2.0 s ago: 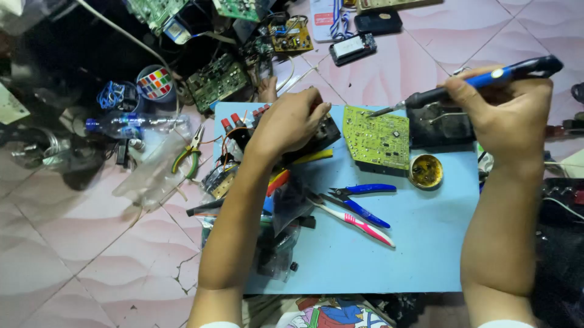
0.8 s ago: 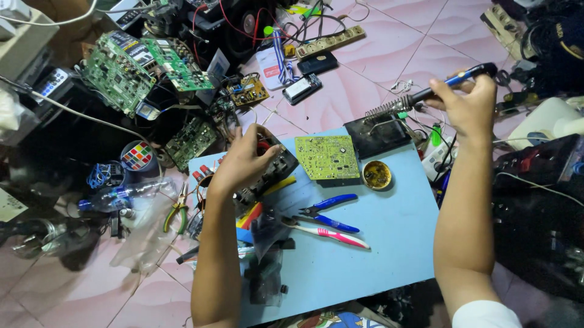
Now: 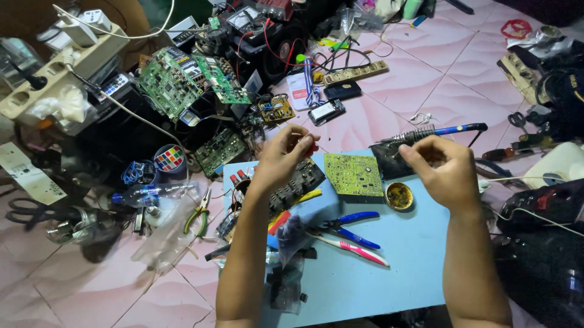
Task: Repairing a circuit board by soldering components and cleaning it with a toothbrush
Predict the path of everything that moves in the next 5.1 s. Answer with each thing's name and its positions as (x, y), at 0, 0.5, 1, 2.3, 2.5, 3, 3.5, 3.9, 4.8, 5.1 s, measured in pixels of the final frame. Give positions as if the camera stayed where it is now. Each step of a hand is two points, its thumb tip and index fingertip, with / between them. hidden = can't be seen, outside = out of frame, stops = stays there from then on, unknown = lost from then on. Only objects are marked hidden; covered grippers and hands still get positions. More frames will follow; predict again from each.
pink and white toothbrush: (348, 247) (348, 247) (340, 241) (361, 190) (368, 187) (370, 191) (382, 191) (383, 169) (378, 197) (364, 188)
red and purple solder spool: (308, 145) (296, 139) (283, 132) hidden hidden hidden hidden hidden (322, 179) (320, 180)
left hand: (310, 138)/(310, 139) (308, 136)/(309, 144) (296, 129)/(298, 136) (324, 171)/(315, 181) (325, 185)/(321, 179) (331, 188)/(328, 182) (337, 191)/(329, 185) (339, 190)/(329, 185) (332, 193)/(325, 191) (334, 191)/(326, 188)
right hand: (404, 148)/(408, 157) (455, 110)/(461, 125) (341, 234)/(346, 222) (360, 191)/(360, 188) (365, 190)/(368, 186) (367, 195)/(367, 190) (384, 195)/(386, 195) (372, 175)/(379, 165) (372, 200)/(375, 189) (359, 189)/(364, 176)

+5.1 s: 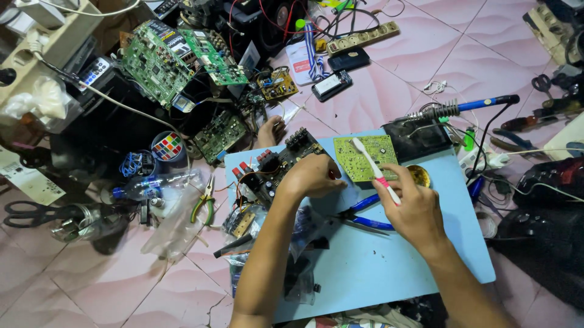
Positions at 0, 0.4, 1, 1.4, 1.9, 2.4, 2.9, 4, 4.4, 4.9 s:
pink and white toothbrush: (380, 177) (374, 174) (405, 163) (409, 155) (426, 122) (438, 113) (427, 134) (438, 124) (430, 132) (398, 123)
yellow-green circuit board: (366, 158) (366, 158) (368, 157) (371, 156) (374, 155) (374, 153) (358, 152) (356, 145) (359, 141) (356, 128)
red and purple solder spool: (332, 173) hidden hidden hidden hidden (315, 197) stops
left hand: (347, 183)/(338, 178) (344, 182)/(338, 176) (350, 177)/(345, 180) (358, 177)/(345, 182) (364, 166)/(349, 182) (360, 160)/(353, 171) (343, 156)/(333, 159) (346, 143)/(333, 145) (336, 137)/(322, 137) (328, 130)/(313, 124)
right hand: (377, 183)/(381, 167) (375, 174)/(375, 166) (406, 169)/(407, 160) (413, 162)/(408, 148) (430, 133)/(424, 118) (439, 125)/(438, 110) (430, 140)/(426, 131) (441, 133)/(437, 121) (434, 139)/(426, 125) (399, 130)/(397, 115)

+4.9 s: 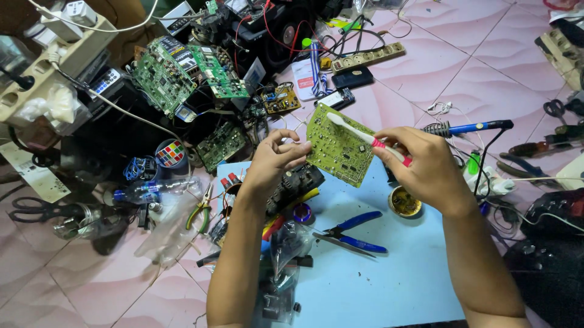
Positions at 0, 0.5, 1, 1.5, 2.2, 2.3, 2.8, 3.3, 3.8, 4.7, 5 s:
pink and white toothbrush: (375, 143) (371, 143) (362, 161) (389, 140) (380, 172) (368, 175) (371, 177) (365, 179) (361, 173) (369, 162) (368, 162)
yellow-green circuit board: (340, 146) (343, 154) (335, 133) (348, 159) (352, 178) stops
left hand: (310, 146)/(298, 140) (312, 150)/(300, 143) (304, 137)/(294, 133) (323, 155)/(315, 148) (322, 162)/(321, 178) (319, 172)/(319, 175) (313, 172)/(316, 174) (325, 176)/(316, 180) (320, 178)/(316, 177) stops
right hand: (375, 150)/(374, 135) (374, 147)/(371, 138) (368, 169)/(361, 153) (393, 149)/(394, 130) (383, 177)/(380, 170) (373, 181)/(373, 178) (374, 180)/(374, 175) (370, 182)/(368, 176) (370, 181)/(368, 172) (374, 170)/(374, 163) (374, 168)/(375, 166)

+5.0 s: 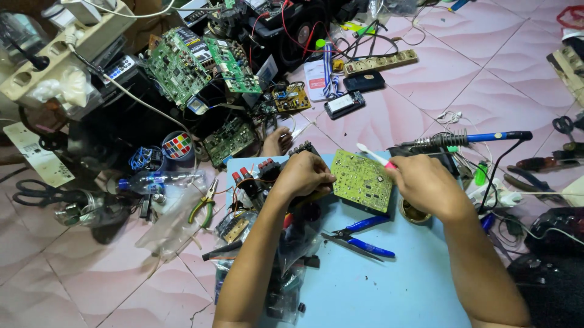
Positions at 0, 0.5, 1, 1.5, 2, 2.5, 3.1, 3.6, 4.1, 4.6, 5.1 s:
blue soldering iron: (474, 138) (474, 138) (474, 138) (474, 138) (473, 139) (475, 139) (518, 140) outside (473, 122) (409, 130) (407, 132)
pink and white toothbrush: (388, 164) (395, 221) (371, 263) stops
red and purple solder spool: (310, 210) (310, 210) (311, 213) (311, 213) (314, 214) (323, 171) (310, 157) (307, 144) (310, 155) (313, 152) (315, 156)
left hand: (333, 180)/(329, 179) (345, 197)/(332, 202) (314, 213)/(300, 197) (313, 216)/(305, 194) (303, 189)/(308, 190) (321, 170)/(307, 171) (315, 154)/(319, 157) (318, 155)/(320, 140) (329, 157)/(326, 159) (324, 155)/(320, 147) (330, 162)/(322, 149)
right hand: (391, 171)/(391, 169) (398, 230)/(394, 227) (395, 252)/(400, 250) (512, 164)/(512, 162) (500, 136)/(498, 141) (483, 131)/(486, 134) (559, 129)/(548, 138) outside (455, 119)/(468, 119) (393, 130)/(403, 124) (391, 133)/(400, 128)

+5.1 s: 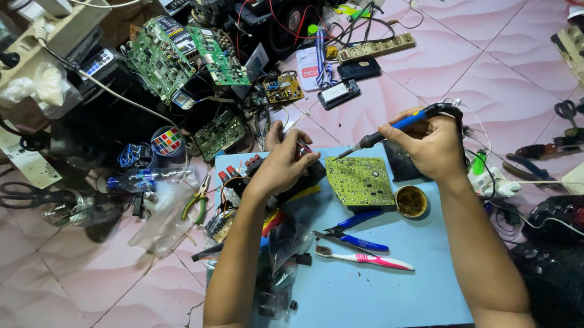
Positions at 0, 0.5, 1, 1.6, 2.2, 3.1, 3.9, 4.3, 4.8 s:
red and purple solder spool: (304, 151) (304, 151) (305, 151) (304, 152) (306, 152) (306, 155) (315, 154) stops

